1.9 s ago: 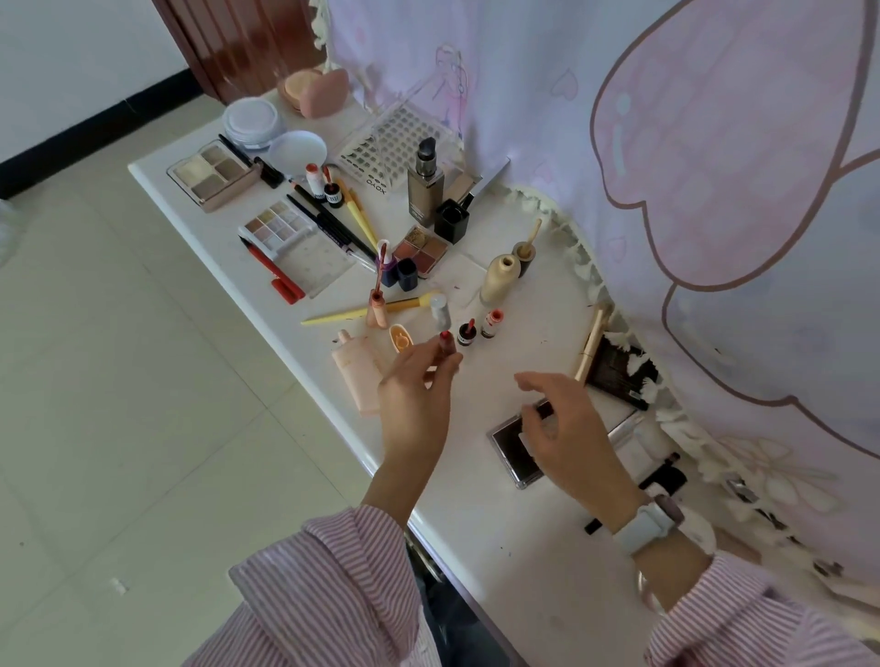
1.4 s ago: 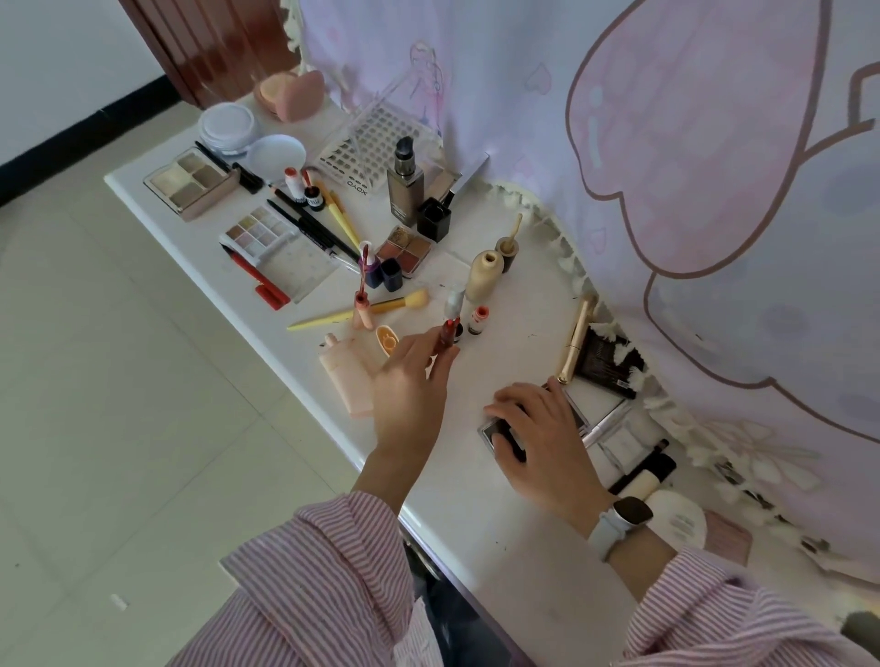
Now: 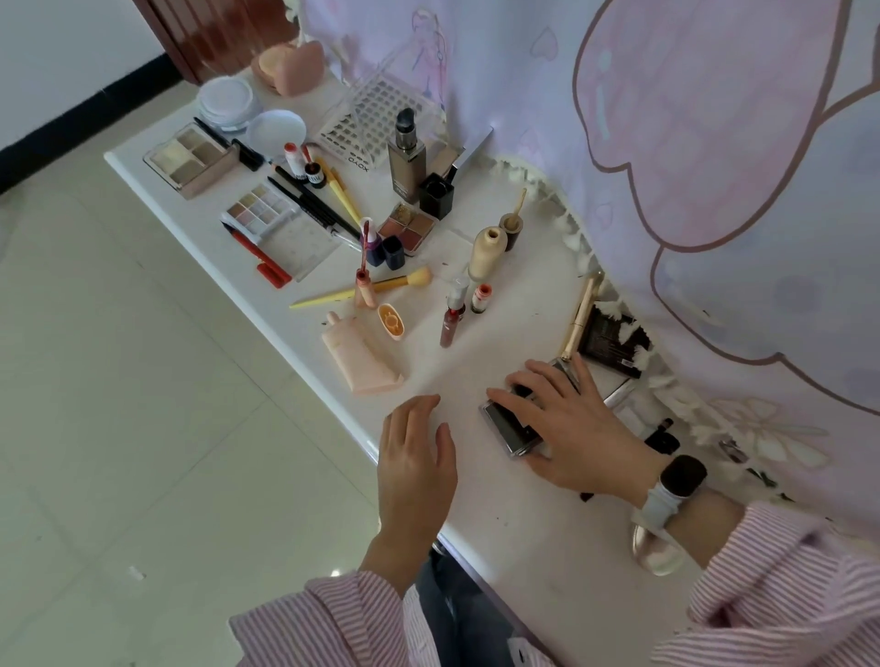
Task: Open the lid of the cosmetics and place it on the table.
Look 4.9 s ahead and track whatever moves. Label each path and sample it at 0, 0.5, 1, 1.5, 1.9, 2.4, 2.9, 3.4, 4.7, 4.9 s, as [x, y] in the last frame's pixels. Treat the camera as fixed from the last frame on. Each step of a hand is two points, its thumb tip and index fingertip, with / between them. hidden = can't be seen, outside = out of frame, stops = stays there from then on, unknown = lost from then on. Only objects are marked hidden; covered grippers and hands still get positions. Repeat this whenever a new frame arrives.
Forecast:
black and silver mirrored powder compact: [527, 413] [486, 440] [470, 437] [456, 446] [466, 447] [475, 440] [472, 459] [485, 435] [466, 402] [472, 402]
left hand: [443, 424]/[435, 397] [450, 393]/[503, 414] [419, 397]/[449, 421] [434, 401]/[445, 399] [454, 399]/[443, 385] [474, 395]/[455, 393] [442, 386]/[459, 367] [430, 379]/[442, 388] [430, 397]/[424, 372] [436, 365]/[436, 343]
right hand: [522, 454]/[494, 390] [476, 467]/[482, 374] [496, 430]/[491, 417] [473, 451]/[456, 432] [468, 442]/[453, 436] [483, 433]/[474, 425] [455, 447]/[461, 408] [512, 416]/[521, 432] [492, 315]/[504, 321] [499, 303]/[493, 312]

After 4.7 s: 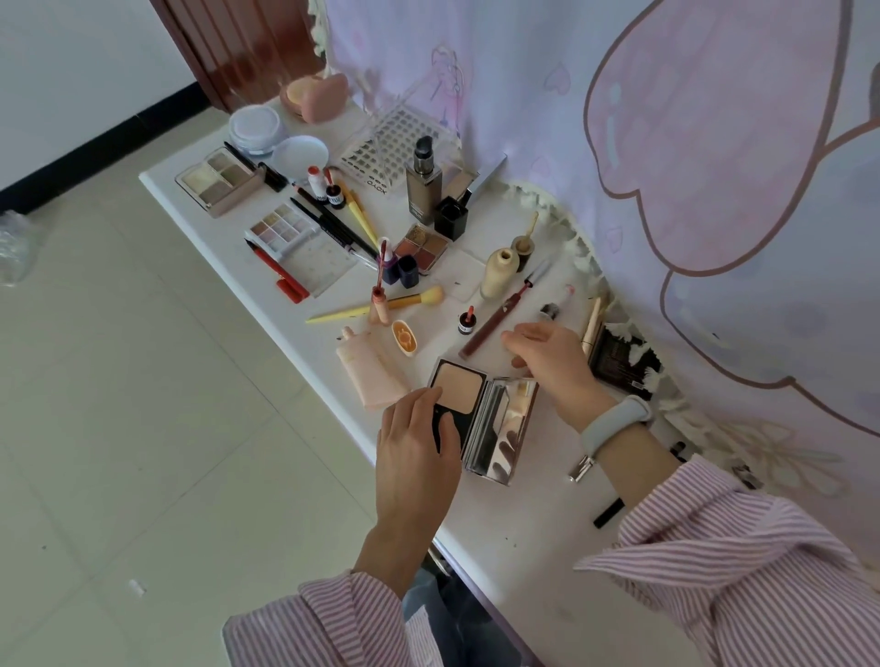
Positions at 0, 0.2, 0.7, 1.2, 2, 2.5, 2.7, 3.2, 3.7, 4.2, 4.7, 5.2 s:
dark red lip gloss with white cap: [506, 307] [506, 307] [517, 312] [523, 290] [502, 273] [499, 281] stops
small white lip tint bottle with red top: [555, 303] [555, 303] [555, 303] [555, 303] [555, 303] [555, 303] [555, 303] [555, 303] [533, 320] [517, 333] [504, 340] [504, 340]
gold mascara tube: [588, 341] [588, 341] [588, 341] [588, 341] [588, 341] [588, 341] [588, 341] [588, 341] [574, 346] [560, 351] [546, 356] [576, 323]
gold mascara cap with wand: [597, 311] [597, 311] [597, 311] [597, 311] [597, 311] [597, 311] [597, 311] [597, 311] [597, 311] [597, 311] [566, 303] [580, 358]
left hand: [441, 415]/[436, 390] [448, 383]/[448, 362] [458, 362]/[458, 347] [450, 394]/[449, 379] [444, 391]/[443, 380] [445, 388]/[444, 377] [445, 387]/[444, 376] [446, 384]/[445, 373] [443, 388]/[443, 377] [433, 423]/[432, 400] [463, 469]/[421, 405] [492, 461]/[423, 404]
right hand: [504, 335]/[515, 341] [511, 324]/[505, 332] [505, 320]/[517, 333] [506, 303]/[513, 300] [489, 294]/[500, 287] [483, 300]/[494, 293] [482, 301]/[493, 292] [478, 307]/[496, 291] [563, 320]/[582, 305] [511, 338]/[528, 286] [540, 326]/[551, 308] [566, 354]/[578, 337]

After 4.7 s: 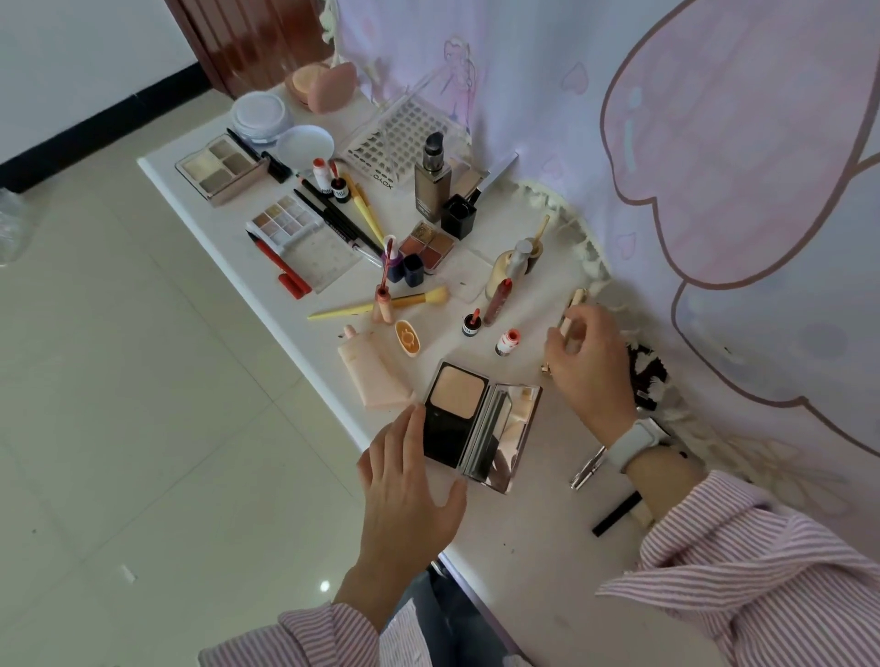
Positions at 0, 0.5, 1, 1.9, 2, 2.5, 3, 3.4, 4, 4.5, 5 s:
gold mascara tube: [550, 360] [583, 331] [627, 450] hidden hidden hidden hidden outside outside outside [500, 657]
gold mascara cap with wand: [572, 307] [585, 368] [720, 488] hidden hidden hidden hidden outside outside outside [661, 663]
left hand: [463, 472]/[422, 406] [492, 465]/[424, 404] [453, 503]/[416, 430] outside outside outside outside outside/[552, 633] [520, 628]/[511, 599] [401, 594]/[397, 579] [487, 561]/[499, 564]
right hand: [545, 329]/[557, 311] [571, 359]/[583, 342] [648, 416]/[650, 411] outside outside outside outside [637, 630]/[633, 631] [624, 590]/[614, 584] [657, 513]/[658, 505] [594, 522]/[584, 522]

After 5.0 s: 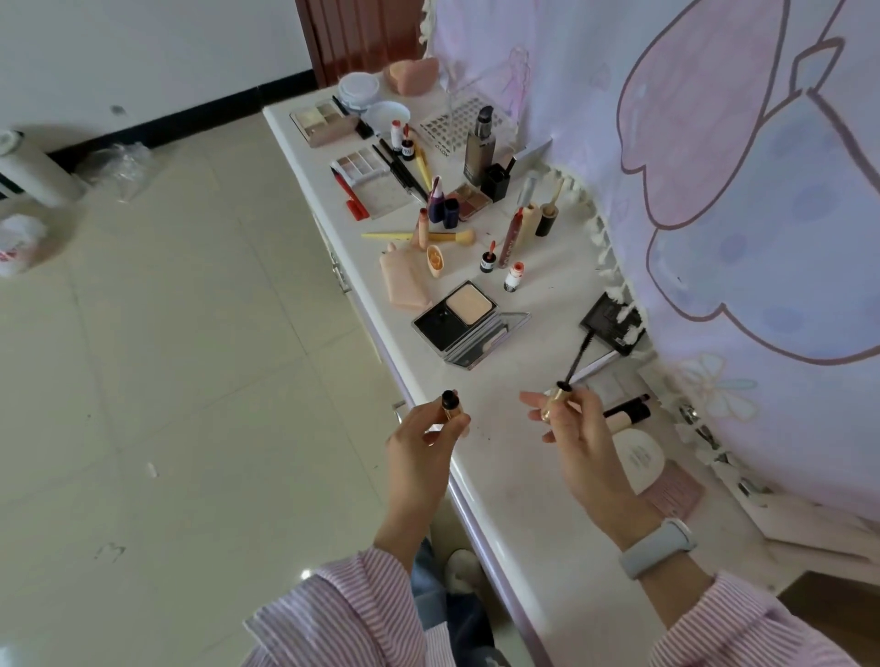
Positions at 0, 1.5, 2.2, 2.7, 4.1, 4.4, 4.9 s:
gold mascara tube: [451, 410] [472, 409] [461, 413] [464, 414] [474, 401] stops
gold mascara cap with wand: [557, 402] [489, 393] [484, 395] [490, 393] stops
slim silver mascara tube: [594, 367] [594, 367] [594, 367] [594, 367] [607, 382] [567, 451] [556, 477]
silver mascara cap with thin wand: [555, 389] [555, 389] [555, 389] [555, 389] [551, 427] [518, 471] [513, 487]
left hand: [460, 415]/[468, 416] [477, 416]/[469, 389] [476, 413]/[470, 398] [469, 412]/[464, 411] [512, 430]/[501, 411] [534, 471]/[527, 462] [538, 478]/[515, 489]
right hand: [550, 395]/[542, 394] [491, 408]/[500, 389] [488, 403]/[494, 380] [498, 400]/[502, 387] [604, 370]/[612, 363] [582, 407]/[571, 438] [550, 438]/[543, 459]

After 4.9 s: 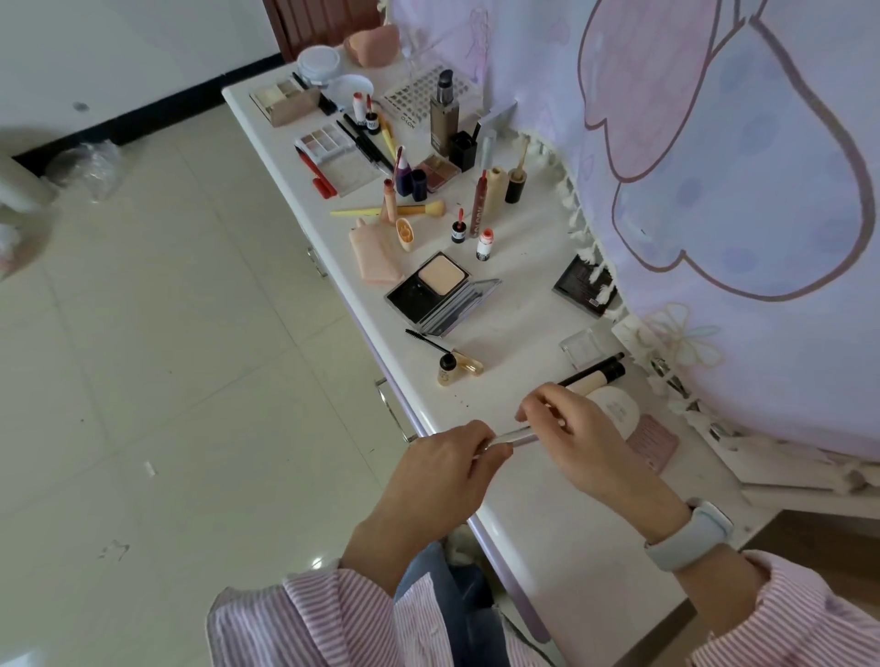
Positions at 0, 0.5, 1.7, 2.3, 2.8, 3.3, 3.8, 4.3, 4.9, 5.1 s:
slim silver mascara tube: [525, 433] [521, 437] [532, 407] [575, 354] [570, 322] [545, 317] stops
silver mascara cap with thin wand: [484, 446] [485, 462] [444, 442] [478, 422] [520, 348] [517, 330] stops
dark nine-pan eyeshadow palette with clear lid: [584, 285] [584, 285] [584, 285] [584, 285] [584, 285] [584, 285] [584, 285] [584, 285] [563, 278] [561, 277]
left hand: [509, 436]/[489, 449] [515, 452]/[508, 441] [471, 447]/[452, 431] [492, 419]/[493, 419] [527, 345]/[518, 327] [520, 330]/[514, 311] [522, 335]/[509, 314] [514, 354]/[503, 320] [511, 400]/[519, 381] [510, 412]/[515, 394]
right hand: [520, 397]/[514, 418] [515, 395]/[506, 411] [549, 389]/[533, 394] [566, 378]/[549, 361] [554, 337]/[552, 334] [539, 328]/[536, 335] [537, 329]/[537, 336] [590, 336]/[580, 298] [579, 313]/[561, 280] [565, 305]/[559, 276]

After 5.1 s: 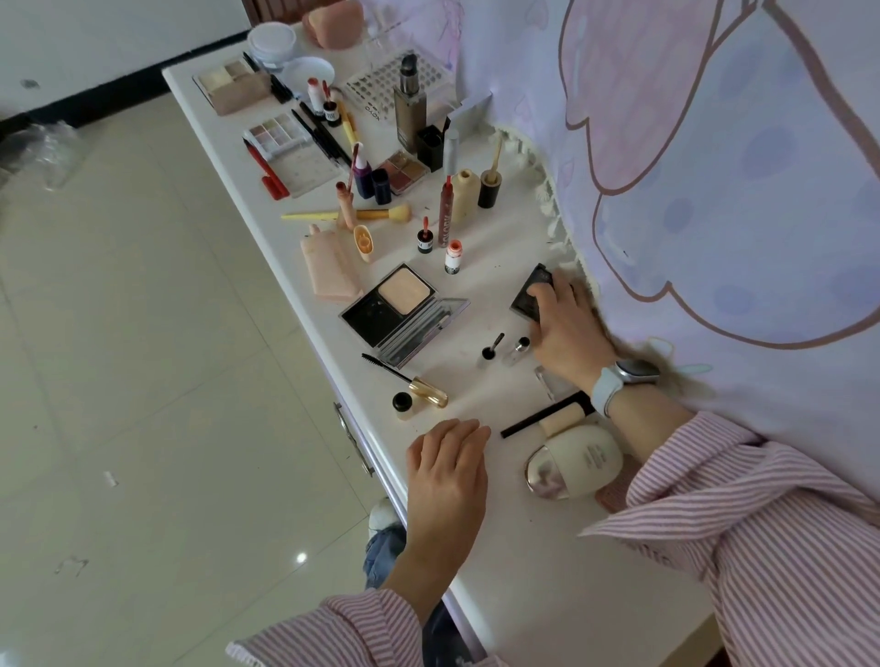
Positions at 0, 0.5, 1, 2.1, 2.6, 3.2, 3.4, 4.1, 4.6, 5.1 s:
dark nine-pan eyeshadow palette with clear lid: [538, 294] [539, 263] [546, 319] [468, 524] [456, 521] [455, 534] [453, 507] [437, 473] [432, 486] [432, 486]
white oval bottle with silver cap: [575, 463] [575, 463] [575, 463] [575, 463] [575, 463] [575, 463] [575, 463] [575, 463] [563, 463] [573, 531]
left hand: [477, 450]/[483, 428] [478, 452]/[481, 433] [472, 461]/[485, 437] [460, 466]/[471, 463] [433, 452]/[470, 467] [449, 452]/[475, 470] [421, 454]/[448, 466] [417, 472]/[402, 440] [410, 495]/[417, 465] [534, 523]/[514, 466]
right hand: [542, 326]/[536, 292] [522, 283]/[537, 247] [524, 347]/[553, 276] [472, 535]/[476, 473] [476, 534]/[468, 511] [498, 492]/[489, 480] [514, 452]/[505, 439] [552, 469]/[533, 429] [583, 488]/[572, 445] [560, 529]/[545, 447]

